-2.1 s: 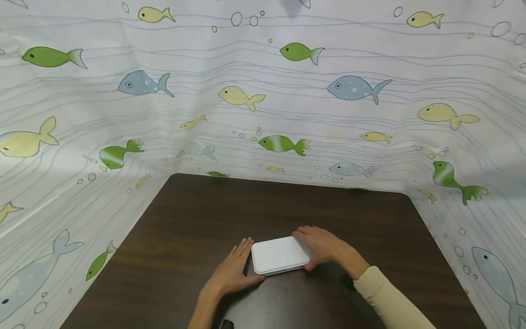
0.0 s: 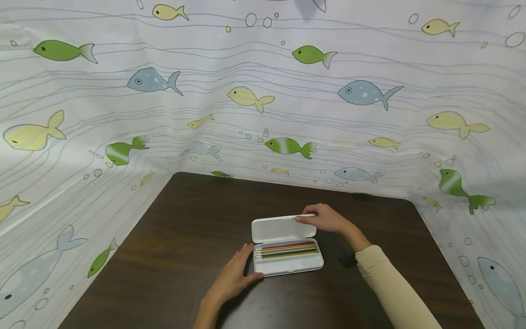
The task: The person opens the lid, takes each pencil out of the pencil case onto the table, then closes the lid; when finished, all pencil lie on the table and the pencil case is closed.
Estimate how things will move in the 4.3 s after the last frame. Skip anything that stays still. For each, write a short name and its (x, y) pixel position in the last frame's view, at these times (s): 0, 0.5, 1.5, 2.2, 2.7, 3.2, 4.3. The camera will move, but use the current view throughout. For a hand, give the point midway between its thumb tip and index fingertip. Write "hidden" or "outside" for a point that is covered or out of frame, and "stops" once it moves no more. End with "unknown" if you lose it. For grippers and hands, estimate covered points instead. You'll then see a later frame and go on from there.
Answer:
yellow pencil: hidden hidden hidden hidden (283, 249) (285, 247) (289, 240)
right hand: (296, 222) (292, 213) (300, 252) (300, 252) (300, 253) (301, 249) (305, 239)

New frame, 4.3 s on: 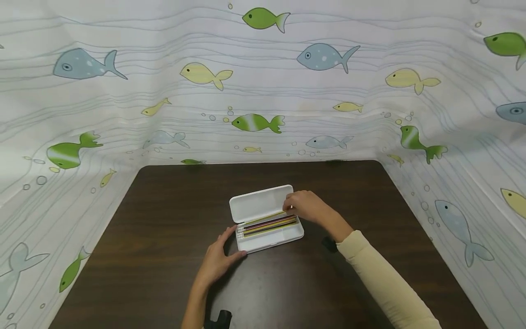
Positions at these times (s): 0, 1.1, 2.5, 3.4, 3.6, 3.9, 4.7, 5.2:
yellow pencil: (265, 218) (344, 204) (341, 219) (354, 233) stops
right hand: (283, 215) (364, 209) (358, 222) (301, 198) (267, 214) (266, 221) (274, 229) (274, 228)

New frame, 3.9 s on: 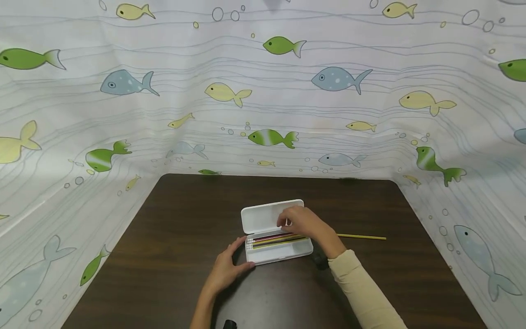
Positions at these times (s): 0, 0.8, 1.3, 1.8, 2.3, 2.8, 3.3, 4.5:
red pencil: hidden (269, 236) (265, 237) (273, 236) (327, 233) (349, 238) (346, 244) (363, 255)
right hand: (276, 231) (284, 240) (283, 239) (301, 236) (355, 238) (375, 243) (366, 247) (310, 237)

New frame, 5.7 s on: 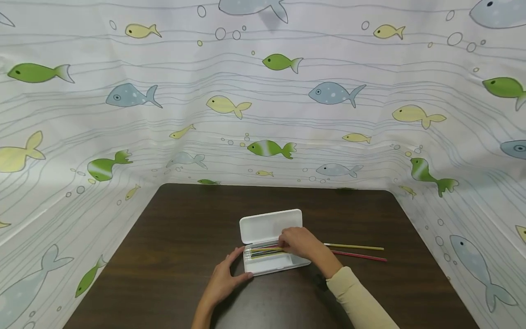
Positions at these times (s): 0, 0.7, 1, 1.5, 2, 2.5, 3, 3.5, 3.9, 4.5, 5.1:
yellow pencil: (270, 249) (278, 233) (291, 233) (349, 236) (350, 244) (349, 247) (349, 248) (357, 248) stops
right hand: (279, 252) (291, 236) (307, 236) (365, 244) (366, 252) (362, 256) (361, 254) (337, 236) (295, 245) (290, 248) (290, 247)

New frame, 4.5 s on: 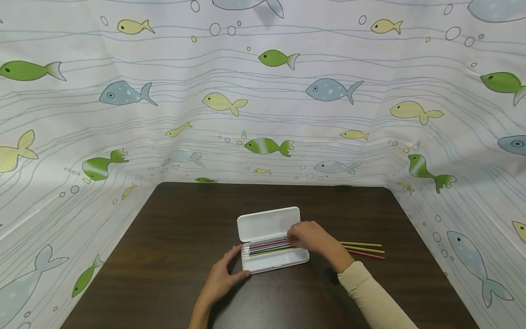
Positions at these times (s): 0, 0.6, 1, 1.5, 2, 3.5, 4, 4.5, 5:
teal green pencil: (272, 246) (272, 246) (272, 246) (271, 246) (280, 240) (347, 231) (346, 234) stops
right hand: (288, 246) (287, 245) (286, 246) (286, 248) (300, 242) (371, 241) (367, 243) (366, 243) (332, 234)

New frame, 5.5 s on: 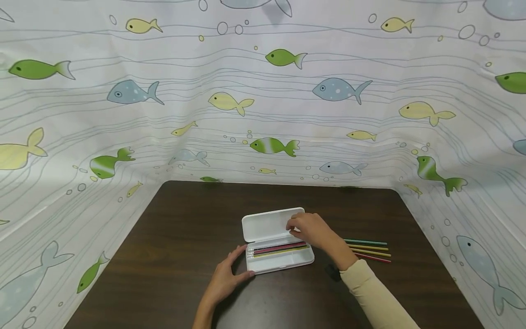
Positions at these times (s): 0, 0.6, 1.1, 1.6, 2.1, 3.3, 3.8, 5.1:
pinkish red pencil: (279, 248) (279, 248) (275, 247) (277, 240) (309, 235) (350, 233) (352, 235) (357, 237)
right hand: (286, 234) (287, 247) (288, 249) (292, 242) (325, 239) (367, 241) (368, 243) (285, 241)

